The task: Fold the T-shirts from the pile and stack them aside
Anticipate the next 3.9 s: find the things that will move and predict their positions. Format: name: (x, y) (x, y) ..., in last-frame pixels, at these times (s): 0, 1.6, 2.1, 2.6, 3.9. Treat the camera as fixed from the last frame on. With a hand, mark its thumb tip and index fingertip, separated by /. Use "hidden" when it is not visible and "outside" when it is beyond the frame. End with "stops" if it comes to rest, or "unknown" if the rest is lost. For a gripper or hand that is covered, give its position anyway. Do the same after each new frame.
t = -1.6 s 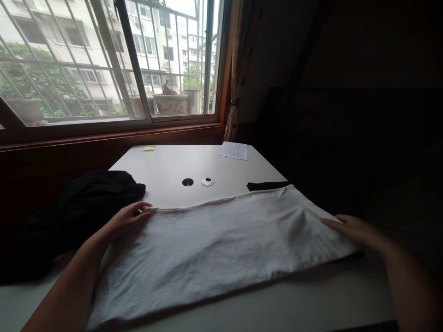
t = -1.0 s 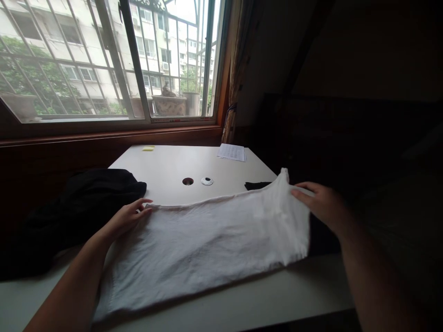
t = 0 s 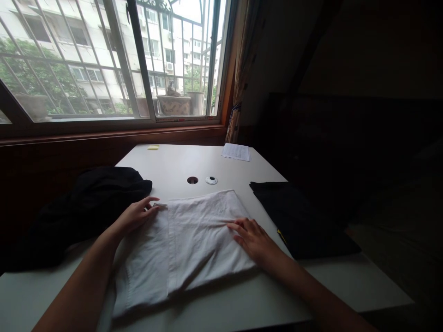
white T-shirt: (188, 245) (212, 232) (213, 232) (213, 236) (195, 241)
left hand: (159, 208)/(159, 202) (181, 200)/(175, 205) (189, 202)/(182, 199) (180, 191)/(175, 185) (152, 200)/(151, 191)
right hand: (236, 237)/(228, 226) (226, 251)/(223, 250) (230, 251)/(228, 249) (222, 266)/(217, 265) (162, 318)/(157, 310)

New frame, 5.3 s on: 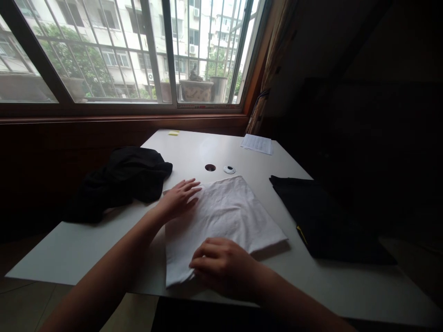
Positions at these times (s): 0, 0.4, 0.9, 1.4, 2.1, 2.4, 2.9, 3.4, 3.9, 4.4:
left hand: (196, 199)/(203, 191) (207, 211)/(211, 194) stops
right hand: (197, 272)/(193, 268) (219, 254)/(213, 226) (223, 261)/(213, 231) (222, 203)/(220, 188) (246, 177)/(243, 173) (247, 179)/(244, 179) (245, 180)/(242, 179) (245, 180)/(242, 177) (244, 183)/(243, 177) (249, 201)/(248, 186)

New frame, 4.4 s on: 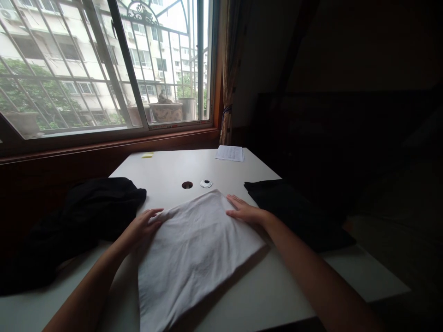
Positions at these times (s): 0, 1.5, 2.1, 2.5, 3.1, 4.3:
white T-shirt: (194, 247) (216, 237) (225, 249) (213, 261) stops
left hand: (162, 221)/(163, 212) (164, 255)/(176, 240) (167, 243)/(176, 240) (164, 219)/(166, 213) (163, 216)/(165, 218) (183, 232)/(184, 213)
right hand: (227, 213)/(225, 198) (235, 192)/(231, 192) (224, 192)/(221, 190) (216, 204)/(213, 202) (216, 204)/(213, 202) (217, 212)/(214, 200)

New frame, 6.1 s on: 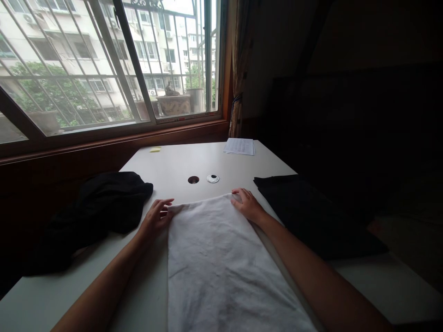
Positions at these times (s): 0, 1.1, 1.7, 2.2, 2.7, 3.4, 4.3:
white T-shirt: (219, 260) (218, 258) (215, 252) (215, 246) (205, 242) (229, 237) (316, 212)
left hand: (172, 212)/(174, 202) (177, 212)/(173, 197) (178, 217)/(169, 192) (176, 212)/(164, 191) (170, 207)/(159, 190) (193, 212)/(178, 191) (279, 183)/(251, 171)
right hand: (233, 200)/(232, 195) (231, 194)/(234, 187) (227, 205)/(228, 187) (229, 200)/(231, 184) (231, 229)/(232, 201) (269, 231)/(257, 221) (363, 206)/(359, 195)

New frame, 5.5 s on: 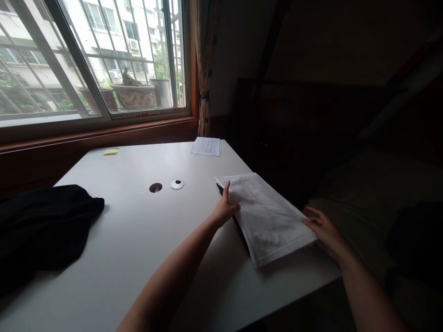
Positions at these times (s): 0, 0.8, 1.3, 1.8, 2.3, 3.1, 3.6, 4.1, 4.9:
white T-shirt: (264, 216) (262, 217) (260, 218) (266, 219) (265, 220) (263, 219) (261, 219) (261, 220) (257, 222)
left hand: (240, 208)/(228, 183) (237, 196)/(233, 184) (230, 196)/(226, 184) (214, 192)/(215, 182) (212, 192)/(213, 182) (212, 192)/(213, 183) (206, 191)/(209, 179) (205, 192)/(214, 179) (206, 193)/(216, 184)
right hand: (301, 217)/(305, 208) (303, 223)/(302, 215) (252, 194)/(251, 183) (224, 210)/(224, 194) (224, 199)/(224, 188) unknown

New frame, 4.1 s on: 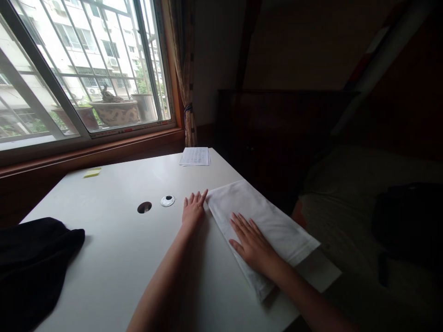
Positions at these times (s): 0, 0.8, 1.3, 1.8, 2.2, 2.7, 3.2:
left hand: (198, 206)/(206, 191) (199, 206)/(209, 195) (200, 206)/(209, 195) (198, 207)/(204, 194) (189, 224)/(193, 211) (149, 260)/(159, 242) (35, 280)/(16, 260)
right hand: (233, 241)/(229, 221) (262, 208)/(261, 199) (231, 243)/(227, 224) (231, 241)/(224, 223) (227, 257)/(217, 237) (186, 302)/(179, 267) (168, 296)/(161, 269)

